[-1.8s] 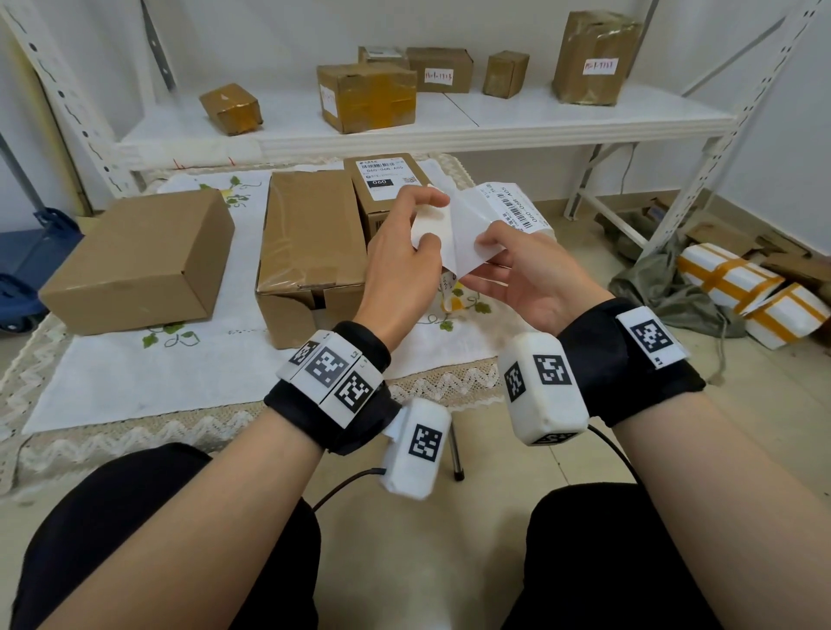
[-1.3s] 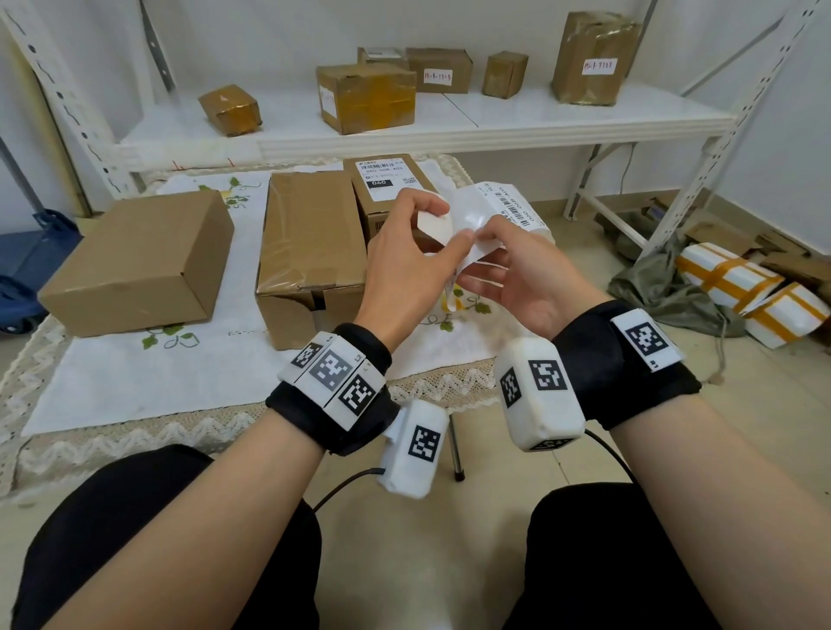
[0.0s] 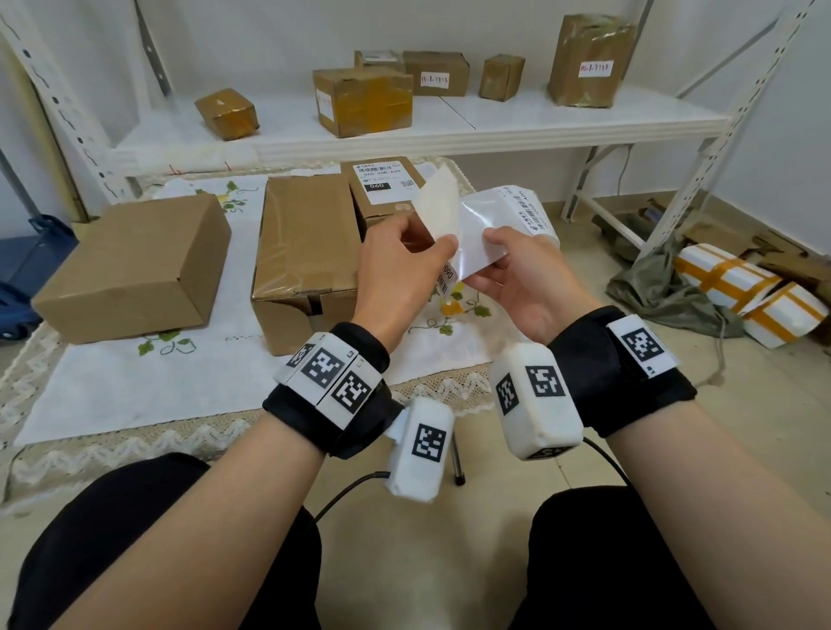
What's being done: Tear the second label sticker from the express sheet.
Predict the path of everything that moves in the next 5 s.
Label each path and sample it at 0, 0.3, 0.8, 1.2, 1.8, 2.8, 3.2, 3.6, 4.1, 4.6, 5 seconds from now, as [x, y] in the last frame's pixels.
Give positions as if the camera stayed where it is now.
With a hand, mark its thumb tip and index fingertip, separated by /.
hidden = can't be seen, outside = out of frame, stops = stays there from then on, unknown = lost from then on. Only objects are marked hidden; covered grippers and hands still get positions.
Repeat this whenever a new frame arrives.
white shipping label sticker: [439, 212] [439, 208] [442, 209] [438, 206] [485, 207] [457, 187] [453, 179] [451, 178] [443, 185] [437, 182] [436, 178]
glossy express label backing sheet: [504, 222] [502, 218] [508, 224] [506, 234] [521, 229] [509, 224] [511, 221] [512, 226] [517, 232] [501, 240] [499, 242]
left hand: [455, 236]/[446, 235] [455, 231]/[443, 235] [453, 234]/[445, 230] [443, 231]/[433, 227] [473, 246]/[453, 239] [448, 229]/[440, 234] [442, 223]/[443, 233] [441, 224]/[440, 216] stops
right hand: [484, 233]/[485, 232] [463, 229]/[461, 237] [463, 237]/[460, 238] [469, 241]/[467, 240] [468, 236]/[461, 244] [461, 245]/[453, 251] [459, 262]/[463, 254] [457, 235]/[455, 242] [471, 246]/[473, 248] [467, 237]/[475, 236] [460, 248]/[468, 242]

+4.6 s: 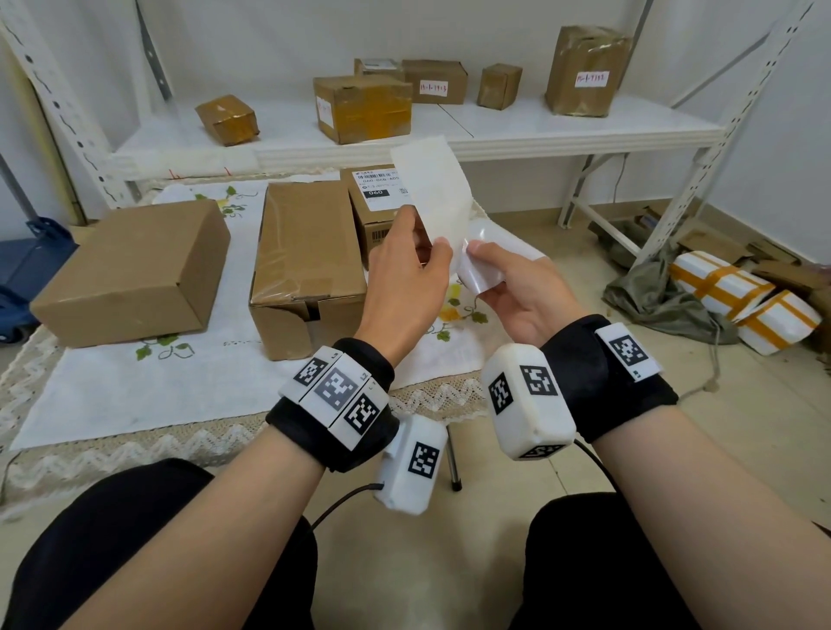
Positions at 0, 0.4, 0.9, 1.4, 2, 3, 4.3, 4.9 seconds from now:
white shipping label sticker: [435, 191] [434, 186] [433, 187] [427, 188] [412, 185] [393, 178] [433, 206] [421, 202]
glossy express label backing sheet: [499, 248] [496, 250] [503, 249] [510, 252] [519, 252] [469, 264] [476, 260] [514, 245]
left hand: [437, 236]/[441, 226] [435, 235]/[436, 230] [435, 233]/[442, 227] [428, 232]/[437, 232] [412, 205]/[417, 213] [387, 198]/[397, 194] [420, 205]/[411, 242] [406, 205]/[432, 251]
right hand: [465, 245]/[473, 243] [458, 256]/[466, 249] [461, 247]/[472, 245] [466, 250]/[469, 249] [486, 250]/[490, 248] [443, 306]/[436, 296] [426, 272]/[428, 284] [484, 230]/[481, 228]

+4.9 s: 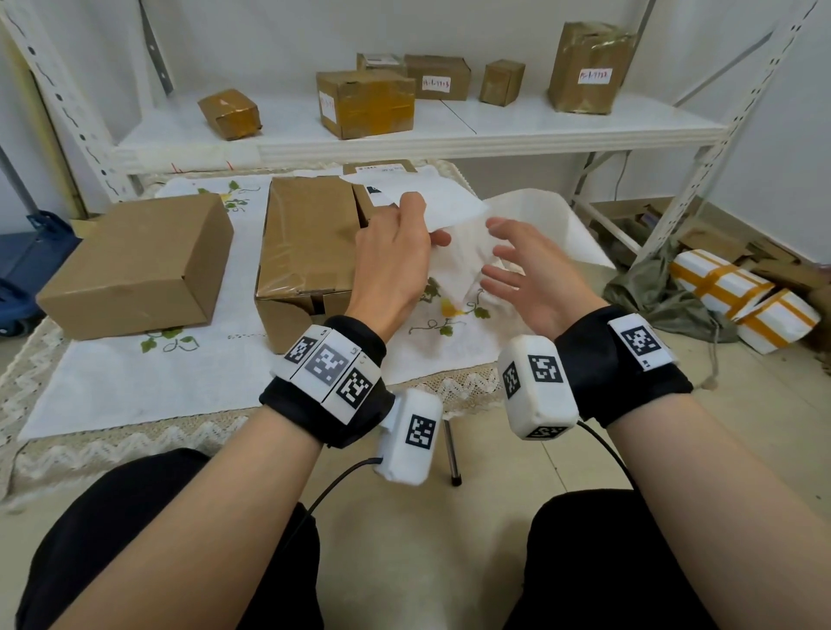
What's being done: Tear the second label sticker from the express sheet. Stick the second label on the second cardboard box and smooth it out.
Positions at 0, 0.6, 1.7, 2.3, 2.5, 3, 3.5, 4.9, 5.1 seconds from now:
white shipping label sticker: [426, 197] [460, 226] [381, 128] [313, 182] [317, 196] [306, 201] [312, 209] [306, 193] [306, 203]
glossy express label backing sheet: [519, 240] [464, 277] [440, 376] stops
left hand: [411, 199]/[437, 246] [433, 197]/[415, 239] [339, 159]/[325, 153] [236, 147]/[250, 138] [260, 169]/[263, 167] [282, 195]/[276, 177] [277, 195]/[259, 182] [240, 166]/[240, 172] [237, 171]/[241, 179]
right hand: [488, 225]/[484, 224] [475, 268]/[467, 270] [425, 160]/[411, 179] [339, 173]/[343, 155] [341, 188]/[346, 171] [340, 198]/[342, 181] [344, 200]/[345, 189] [348, 179]/[354, 162] [347, 186]/[356, 171]

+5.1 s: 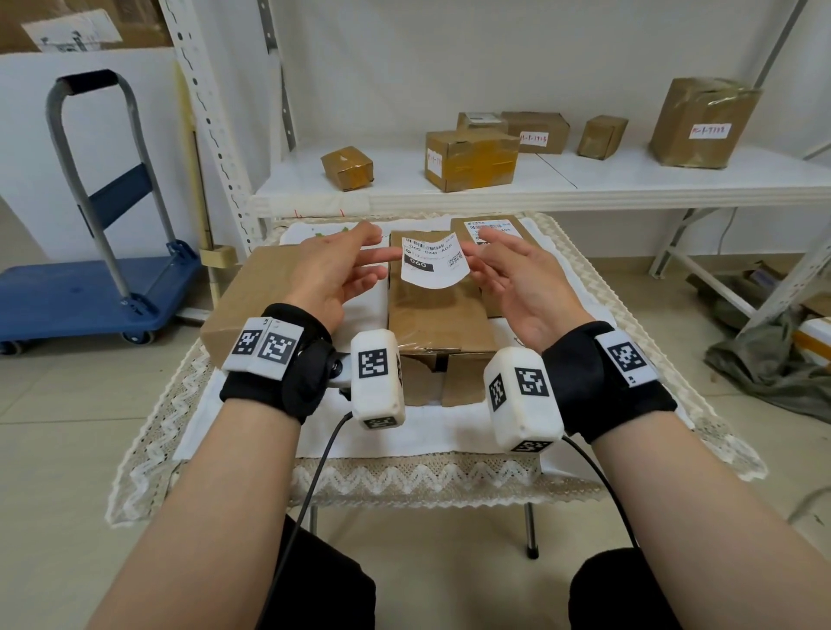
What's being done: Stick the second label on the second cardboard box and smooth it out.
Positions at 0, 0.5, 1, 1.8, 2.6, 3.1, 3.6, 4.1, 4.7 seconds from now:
white shipping label sticker: [432, 261] [434, 271] [433, 275] [433, 280] [434, 283] [434, 284] [433, 284] [430, 276] [438, 267]
long taped cardboard box: [440, 312] [440, 312] [440, 312] [440, 312] [440, 312] [440, 312] [440, 312] [431, 305] [438, 294]
left hand: [376, 230]/[376, 237] [381, 239]/[384, 244] [382, 243]/[383, 247] [384, 247]/[386, 252] [385, 248]/[386, 248] [412, 243]/[432, 269] [390, 241]/[409, 298] [416, 290]/[398, 268] [419, 267]/[419, 279]
right hand: [475, 248]/[480, 233] [475, 262]/[478, 244] [472, 265]/[478, 250] [471, 271]/[477, 255] [477, 261]/[467, 248] [451, 259]/[443, 263] [472, 275]/[467, 306] [461, 283]/[459, 290] [471, 280]/[488, 307]

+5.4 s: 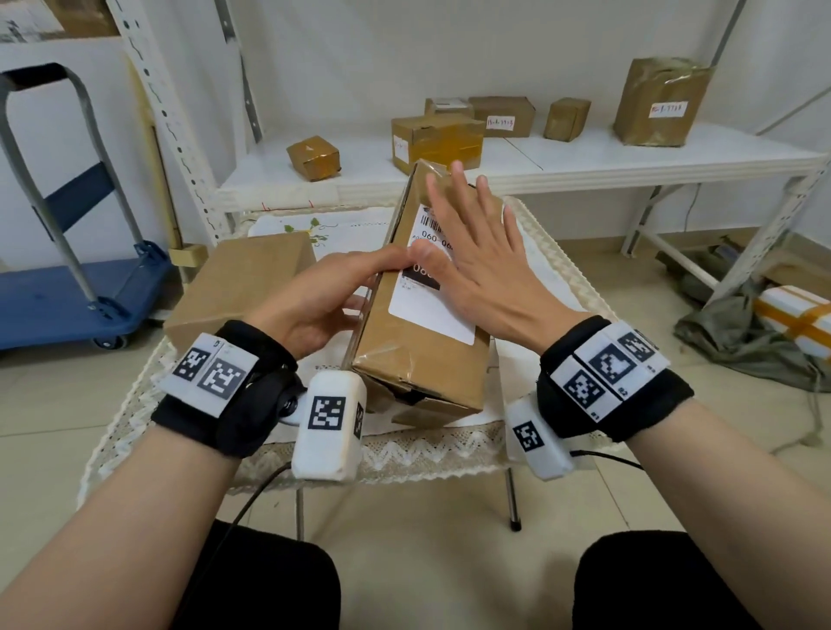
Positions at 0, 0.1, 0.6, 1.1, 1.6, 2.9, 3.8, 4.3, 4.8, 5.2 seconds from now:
white shipping label sticker: [438, 277] [441, 278] [433, 274] [441, 284] [430, 288] [434, 297] [435, 303] [408, 238] [392, 271] [394, 259]
long taped cardboard box: [426, 301] [430, 301] [422, 297] [430, 301] [421, 303] [417, 307] [418, 312] [403, 252] [397, 277] [404, 267]
left hand: [423, 254]/[427, 266] [433, 258]/[433, 272] [422, 259]/[425, 270] [428, 270]/[427, 281] [426, 266]/[427, 276] [420, 270]/[408, 272] [421, 286]/[417, 281] [382, 225]/[391, 241] [430, 239]/[383, 172] [388, 214]/[334, 159]
right hand: [417, 245]/[432, 176] [425, 232]/[440, 164] [424, 234]/[448, 166] [441, 212]/[468, 156] [410, 221]/[434, 157] [414, 190]/[442, 128] [429, 182]/[470, 122] [451, 200]/[424, 232] [403, 208]/[448, 192] [423, 195]/[460, 186]

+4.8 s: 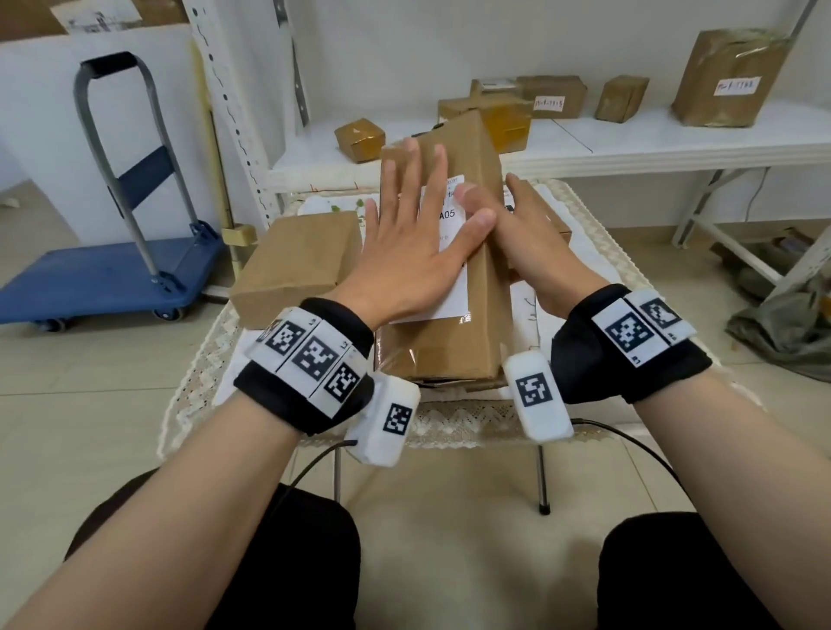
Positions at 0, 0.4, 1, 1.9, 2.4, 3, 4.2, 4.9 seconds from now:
white shipping label sticker: [441, 247] [444, 235] [448, 228] [461, 214] [465, 205] [467, 203] [483, 186] [470, 158]
long taped cardboard box: [445, 253] [453, 243] [455, 238] [472, 228] [481, 220] [485, 219] [466, 198] [448, 174]
left hand: [482, 215]/[438, 149] [442, 190]/[391, 137] [456, 197]/[410, 136] [459, 201]/[402, 141] [476, 214]/[427, 148] [485, 216]/[435, 149] [440, 200]/[443, 220] [451, 171]/[423, 195]
right hand: [457, 184]/[499, 170] [477, 171]/[512, 164] [489, 168]/[521, 162] [500, 160]/[551, 164] [503, 158]/[546, 162] [503, 161]/[543, 168] [499, 150]/[560, 94] [464, 205]/[505, 132]

